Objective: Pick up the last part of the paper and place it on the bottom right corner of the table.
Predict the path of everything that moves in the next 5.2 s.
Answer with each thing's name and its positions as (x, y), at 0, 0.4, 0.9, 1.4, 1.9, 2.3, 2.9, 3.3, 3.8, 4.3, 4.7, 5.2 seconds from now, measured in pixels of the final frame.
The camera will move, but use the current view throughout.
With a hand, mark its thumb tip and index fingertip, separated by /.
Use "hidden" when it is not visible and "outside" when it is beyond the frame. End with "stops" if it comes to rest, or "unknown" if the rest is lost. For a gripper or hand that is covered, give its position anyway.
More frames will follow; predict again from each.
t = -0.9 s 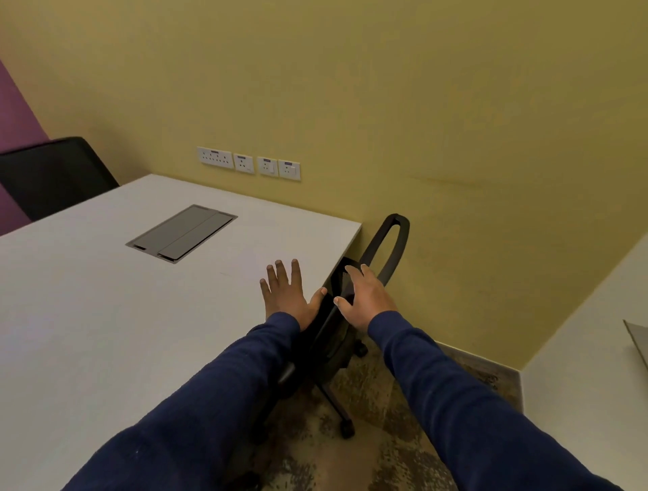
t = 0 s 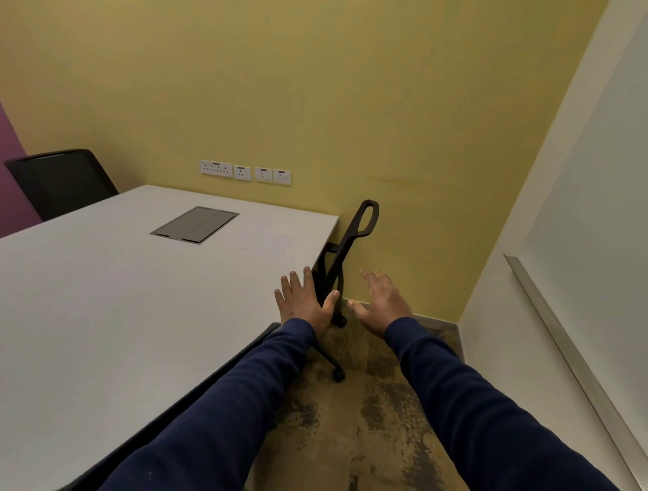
white sheet of paper: hidden hidden hidden hidden (92, 288) (92, 288) (92, 288) (92, 288) (92, 288) (93, 286) (89, 282) (28, 268)
left hand: (334, 291)/(303, 266) (293, 407)/(251, 357) outside/(27, 475) outside outside outside outside outside (41, 306)/(40, 294) (59, 300)/(56, 288) (58, 282)/(42, 282) (6, 254)/(5, 262)
right hand: (349, 302)/(363, 270) (322, 429)/(348, 371) outside/(190, 472) outside outside outside outside outside/(25, 304) (48, 312)/(76, 300) (60, 313)/(87, 300) (54, 312)/(85, 298) (20, 280)/(23, 277)

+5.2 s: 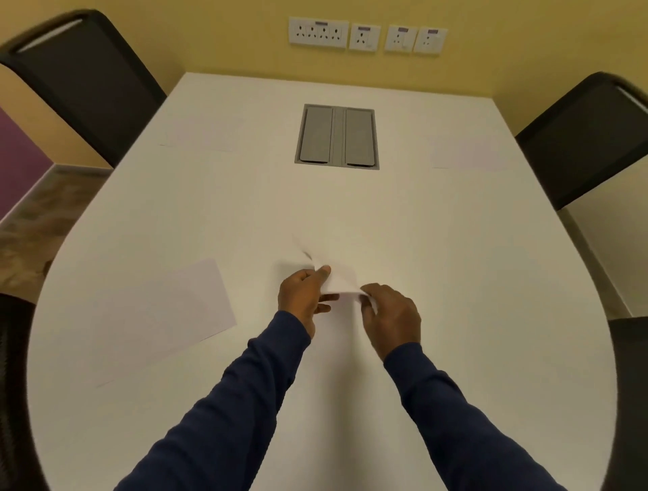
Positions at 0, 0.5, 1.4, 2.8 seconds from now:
white sheet of paper: (334, 273) (402, 315) (530, 350) (527, 355)
left hand: (326, 265)/(328, 278) (314, 300)/(292, 295) (470, 342)/(465, 342) (485, 360)/(467, 318)
right hand: (364, 299)/(363, 294) (490, 329)/(486, 331) (595, 365)/(592, 366) (532, 378)/(555, 357)

